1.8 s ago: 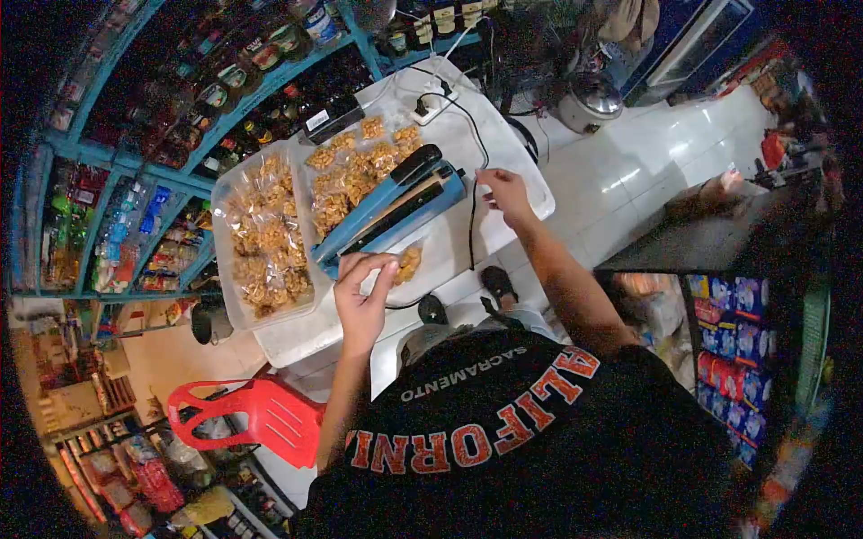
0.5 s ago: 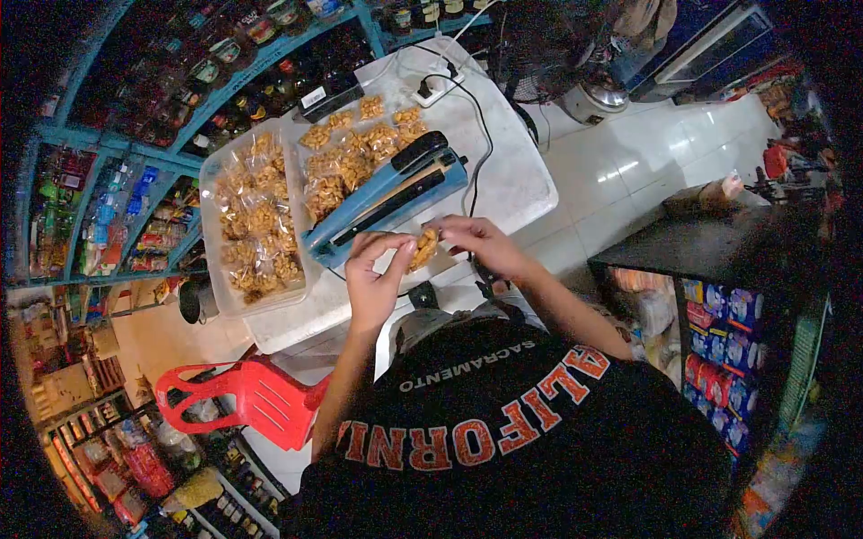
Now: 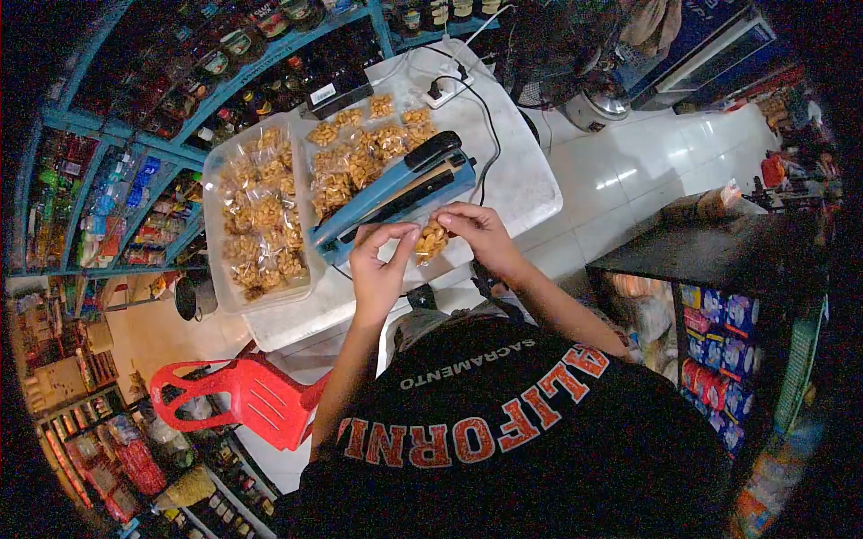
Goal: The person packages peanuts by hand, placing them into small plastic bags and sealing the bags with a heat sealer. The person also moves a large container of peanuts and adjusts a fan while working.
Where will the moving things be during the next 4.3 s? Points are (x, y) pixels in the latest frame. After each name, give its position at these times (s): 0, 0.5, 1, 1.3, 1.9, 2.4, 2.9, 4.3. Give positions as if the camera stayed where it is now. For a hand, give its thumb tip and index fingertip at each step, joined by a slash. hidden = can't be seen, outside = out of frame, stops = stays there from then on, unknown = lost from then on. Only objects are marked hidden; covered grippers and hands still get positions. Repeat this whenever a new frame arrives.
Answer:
small clear bag of peanuts: (430, 241) (431, 217) (425, 209) (423, 206) stops
left hand: (415, 233)/(412, 230) (328, 160)/(324, 146) (383, 175)/(390, 167) (385, 179)/(395, 173) (385, 182)/(389, 176) (381, 182)/(382, 176) (384, 182)/(385, 176) (428, 141)/(413, 150)
right hand: (443, 221)/(432, 216) (437, 201)/(435, 199) (429, 189)/(432, 191) (426, 185)/(427, 189) (481, 134)/(499, 132) (415, 127)/(425, 117) (425, 134)/(430, 127) (430, 139)/(433, 134)

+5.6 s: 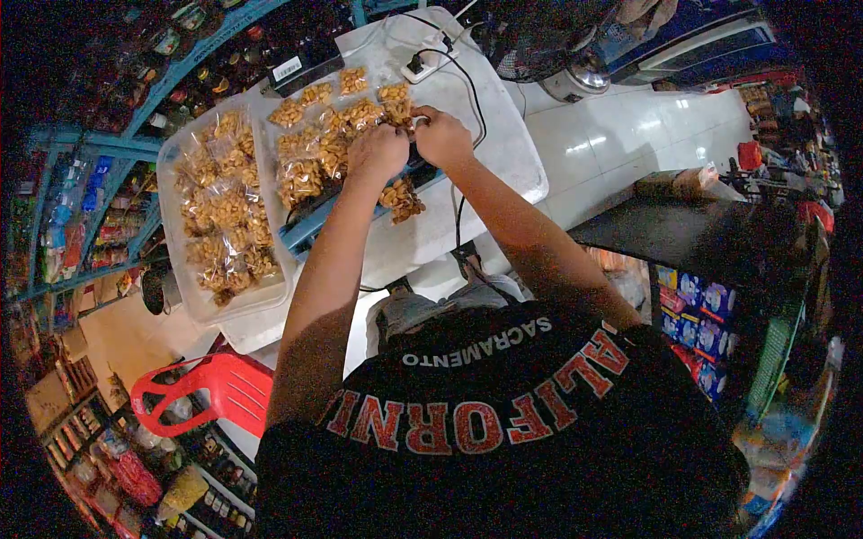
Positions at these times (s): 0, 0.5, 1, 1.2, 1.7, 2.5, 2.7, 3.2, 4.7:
right hand: (418, 124)/(416, 116) (417, 122)/(416, 116) (417, 126)/(418, 114) (418, 125)/(419, 114) (418, 127)/(421, 120) (404, 137)/(405, 122) (411, 131)/(408, 115) stops

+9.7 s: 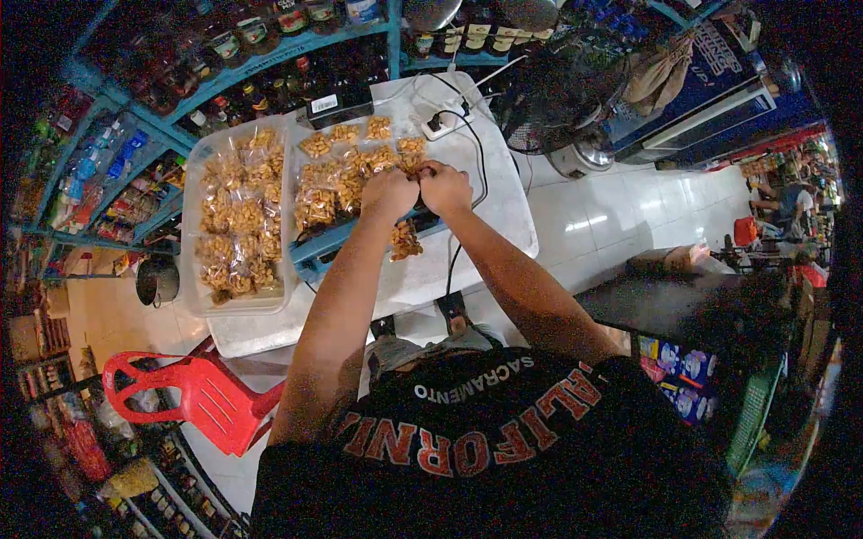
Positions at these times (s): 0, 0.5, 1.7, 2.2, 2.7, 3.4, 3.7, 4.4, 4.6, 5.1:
small clear bag of peanuts: (405, 240) (405, 240) (400, 238) (399, 233) (433, 241) (478, 281) (354, 161) (349, 140) stops
left hand: (408, 183)/(399, 183) (421, 176)/(402, 180) (440, 214)/(427, 188) (434, 206)/(425, 177) (425, 191)/(418, 168) (457, 293)/(455, 278) (328, 148)/(327, 146) (293, 172)/(288, 163) (226, 234)/(219, 230) (221, 253)/(210, 241)
right hand: (428, 171)/(425, 168) (463, 218)/(477, 205) (410, 243)/(401, 249) (406, 244)/(402, 242) (444, 261)/(442, 255) (490, 317)/(485, 287) (496, 308)/(484, 281) (491, 299)/(484, 280) (465, 294)/(458, 278) (433, 304)/(427, 289)

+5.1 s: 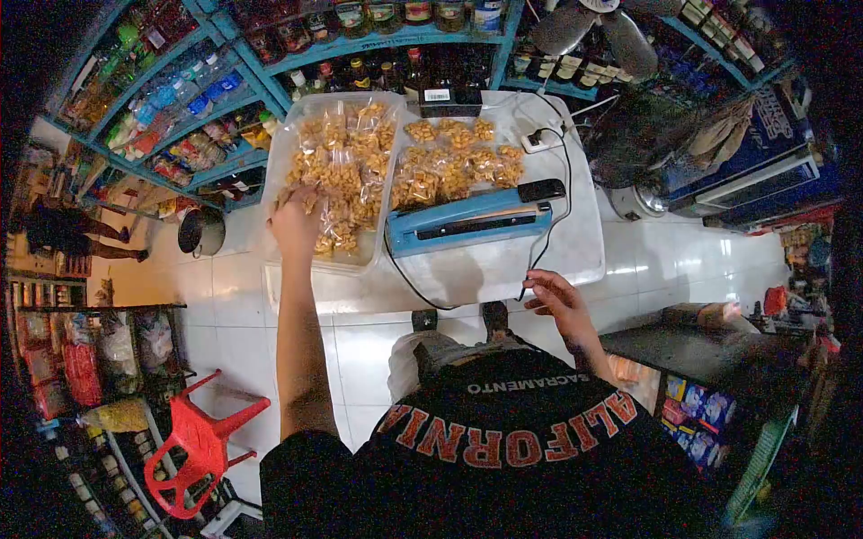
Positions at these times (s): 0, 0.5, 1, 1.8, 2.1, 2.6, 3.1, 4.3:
small clear bag of peanuts: hidden hidden hidden (546, 285) (549, 280) (559, 275) (561, 276) (559, 286)
left hand: (316, 203)/(308, 188) (363, 133)/(361, 126) (361, 104)/(358, 95) (546, 282)/(544, 271) (543, 276)/(543, 261) (553, 300)/(553, 263) (559, 278)/(560, 256) (545, 258)/(542, 249)
right hand: (537, 288)/(530, 276) (551, 286)/(546, 275) (546, 273)/(550, 246) (555, 283)/(554, 270) (564, 273)/(556, 264) (580, 269)/(576, 261) (581, 274)/(576, 263) (573, 271)/(567, 268)

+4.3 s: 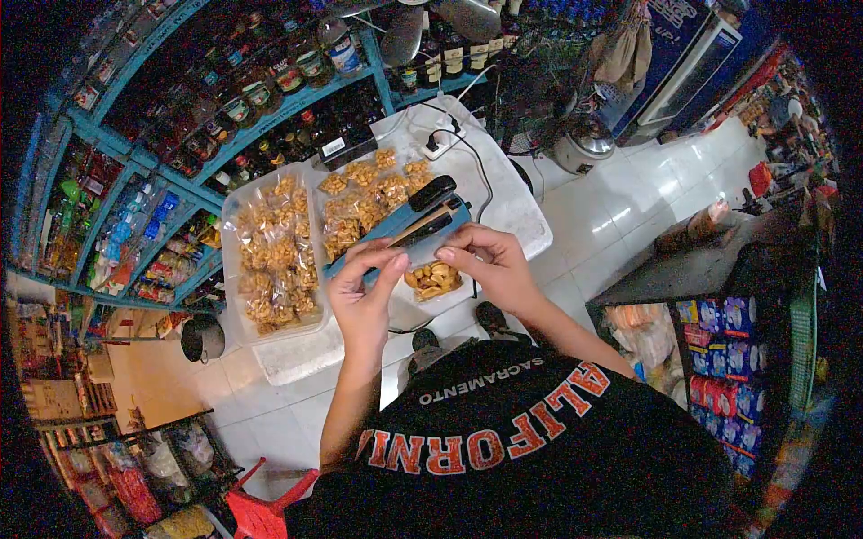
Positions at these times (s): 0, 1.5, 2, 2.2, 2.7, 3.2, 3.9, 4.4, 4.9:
small clear bag of peanuts: (433, 278) (428, 256) (439, 267) (442, 277) (429, 251) (424, 246) (426, 243) (422, 245) (420, 246)
left hand: (405, 260)/(399, 253) (410, 255)/(408, 244) (417, 260)/(415, 252) (405, 259)/(403, 250) (387, 203)/(390, 198) (397, 218)/(405, 214) (399, 217)/(398, 213) (385, 224)/(384, 222) (387, 223)/(388, 218)
right hand: (443, 259)/(440, 258) (493, 213)/(500, 171) (451, 248)/(445, 248) (444, 254)/(439, 253) (436, 233)/(436, 234) (431, 229)/(432, 228) (411, 161)/(417, 141) (415, 178)/(420, 168) (423, 178)/(425, 172)

